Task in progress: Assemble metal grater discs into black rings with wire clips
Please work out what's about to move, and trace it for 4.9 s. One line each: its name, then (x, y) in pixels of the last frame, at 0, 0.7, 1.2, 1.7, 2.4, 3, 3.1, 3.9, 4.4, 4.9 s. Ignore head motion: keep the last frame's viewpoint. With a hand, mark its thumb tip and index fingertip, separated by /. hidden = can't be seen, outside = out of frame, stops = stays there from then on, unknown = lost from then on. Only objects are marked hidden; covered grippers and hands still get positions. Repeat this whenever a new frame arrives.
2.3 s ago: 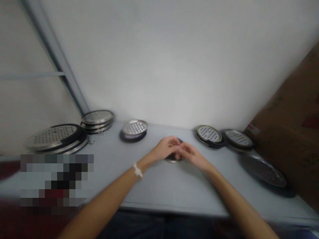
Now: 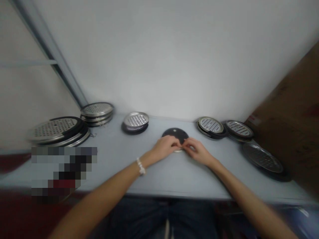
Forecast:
perforated metal disc with black holder: (175, 139) (173, 130) (173, 127) (174, 131) (173, 132) (174, 132) (174, 132) (131, 119) (123, 120) (123, 120)
black plastic ring holder: (135, 129) (135, 129) (135, 129) (135, 129) (135, 129) (137, 126) (138, 127) (111, 146) (140, 152) (171, 138)
perforated metal lid: (136, 119) (136, 119) (136, 119) (136, 119) (136, 119) (137, 120) (136, 122) (112, 130) (147, 138) (184, 131)
left hand: (179, 148)/(180, 148) (171, 138)/(176, 135) (167, 126)/(164, 123) unknown
right hand: (184, 148)/(183, 149) (174, 138)/(169, 140) (186, 130)/(187, 130) (177, 138)/(180, 134) (176, 141)/(180, 135) (176, 141)/(179, 136) (176, 141)/(179, 136) (137, 133)/(132, 126) (163, 122)/(159, 129) (193, 129)/(191, 128)

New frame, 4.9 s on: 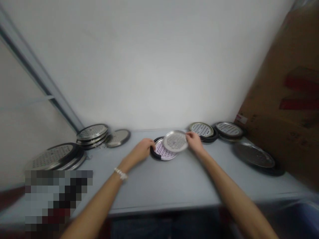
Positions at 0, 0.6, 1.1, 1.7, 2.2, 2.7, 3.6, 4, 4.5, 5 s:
black plastic ring holder: (160, 150) (157, 150) (154, 150) (152, 150) (152, 150) (153, 150) (149, 160) stops
purple perforated disc: (164, 149) (157, 156) (151, 157) (150, 159) (148, 157) (170, 146) (178, 156) stops
shallow metal dish: (165, 157) (164, 164) (160, 163) (161, 167) (160, 169) (161, 158) (162, 153) (164, 141) (169, 140) (174, 142)
left hand: (150, 148)/(156, 150) (150, 147)/(155, 149) (154, 147)/(151, 149) (159, 151)/(154, 149) (159, 145)/(156, 145) (152, 148)/(152, 149) (152, 142)/(153, 141) (155, 145)/(154, 137) (160, 145)/(159, 141) (159, 148)/(160, 145)
right hand: (186, 136)/(185, 136) (188, 137)/(189, 135) (175, 146)/(175, 142) (167, 159)/(167, 154) (167, 153)/(169, 152) (191, 141)/(190, 142) (186, 141)/(185, 142) (174, 143)/(176, 145) (174, 145)/(173, 145) (174, 147)/(170, 146)

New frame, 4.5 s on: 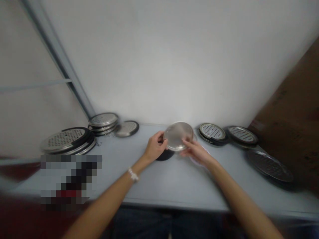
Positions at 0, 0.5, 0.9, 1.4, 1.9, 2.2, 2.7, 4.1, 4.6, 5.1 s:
purple perforated disc: (202, 155) (202, 155) (202, 155) (202, 155) (202, 155) (198, 155) (196, 155) (173, 145) hidden (176, 146)
shallow metal dish: (178, 136) (183, 139) (177, 135) (172, 136) (167, 146) (166, 146) (166, 147) (169, 148) (178, 145) (179, 145)
left hand: (169, 140)/(168, 137) (169, 143)/(170, 140) (165, 137)/(165, 136) (162, 135)/(160, 134) (159, 135)/(159, 133) (157, 137)/(157, 135) (157, 138)/(158, 136) (165, 138)/(165, 136) (171, 143)/(172, 135) (170, 146)/(172, 135)
right hand: (182, 142)/(181, 143) (182, 145)/(178, 143) (177, 149)/(177, 149) (178, 158)/(175, 158) (195, 143)/(195, 143) (194, 154)/(195, 146) (195, 154)/(195, 146) (182, 144)/(186, 137) (182, 143)/(187, 135) (180, 146)/(184, 138)

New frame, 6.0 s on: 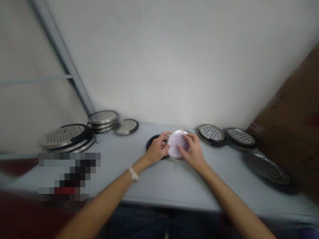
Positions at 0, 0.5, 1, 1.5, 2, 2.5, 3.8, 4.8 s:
purple perforated disc: (179, 145) (179, 141) (178, 138) (178, 139) (178, 140) (178, 140) (165, 133) (166, 136)
shallow metal dish: (179, 145) (179, 141) (179, 139) (178, 139) (178, 141) (178, 141) (165, 134) (166, 137)
left hand: (171, 146)/(172, 135) (169, 142)/(168, 131) (168, 139)/(165, 129) (167, 139)/(165, 130) (167, 140)/(165, 132) (166, 140)/(165, 132) (155, 135)/(154, 127) (155, 137)/(156, 130)
right hand: (179, 146)/(182, 136) (181, 143)/(185, 134) (188, 138)/(191, 133) (187, 138)/(189, 136) (188, 140)/(188, 138) (187, 141)/(187, 138) (193, 142)/(196, 137) (196, 145)/(197, 140)

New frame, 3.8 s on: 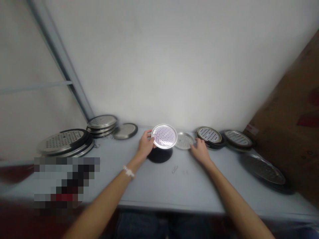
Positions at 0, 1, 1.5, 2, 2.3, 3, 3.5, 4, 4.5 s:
perforated metal lid: (183, 141) (183, 146) (181, 151) (187, 141) (182, 135) (173, 138) (177, 145) stops
purple perforated disc: (164, 136) (165, 139) (168, 142) (169, 144) (172, 147) (173, 147) hidden hidden hidden
shallow metal dish: (164, 137) (165, 140) (168, 143) (169, 145) (172, 148) (173, 149) (177, 154) (175, 156) hidden
left hand: (154, 138)/(153, 131) (155, 140)/(155, 133) (159, 142)/(159, 135) (160, 145)/(162, 139) (164, 147)/(166, 142) (162, 144)/(164, 137) (167, 147)/(168, 140) (168, 144)/(168, 142) (169, 146)/(168, 140)
right hand: (192, 144)/(194, 139) (195, 147)/(195, 142) (191, 146)/(192, 148) (196, 141)/(197, 141) (191, 141)/(191, 140) (189, 141)/(187, 141) (188, 141)/(188, 139) (183, 143)/(184, 140) (182, 142)/(182, 144)

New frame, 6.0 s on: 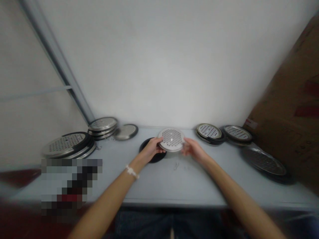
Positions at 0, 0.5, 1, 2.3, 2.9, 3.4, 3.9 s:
perforated metal lid: (171, 139) (173, 141) (182, 140) (181, 142) stops
wire clip: (176, 166) (176, 166) (176, 166) (176, 164) (177, 164) (178, 158) hidden
small wire fastener: (187, 168) (187, 168) (187, 168) (187, 168) (184, 167) (180, 158) hidden
left hand: (165, 138)/(166, 141) (164, 137)/(163, 142) (176, 156)/(176, 155) (177, 165)/(175, 164) (177, 165)/(174, 165) (179, 161)/(176, 163) (182, 169)/(183, 168)
right hand: (182, 139)/(183, 144) (183, 140)/(184, 143) (192, 137)/(193, 140) (186, 169)/(185, 164) (187, 170)/(186, 172) (182, 162)/(182, 164) (183, 147)/(184, 149)

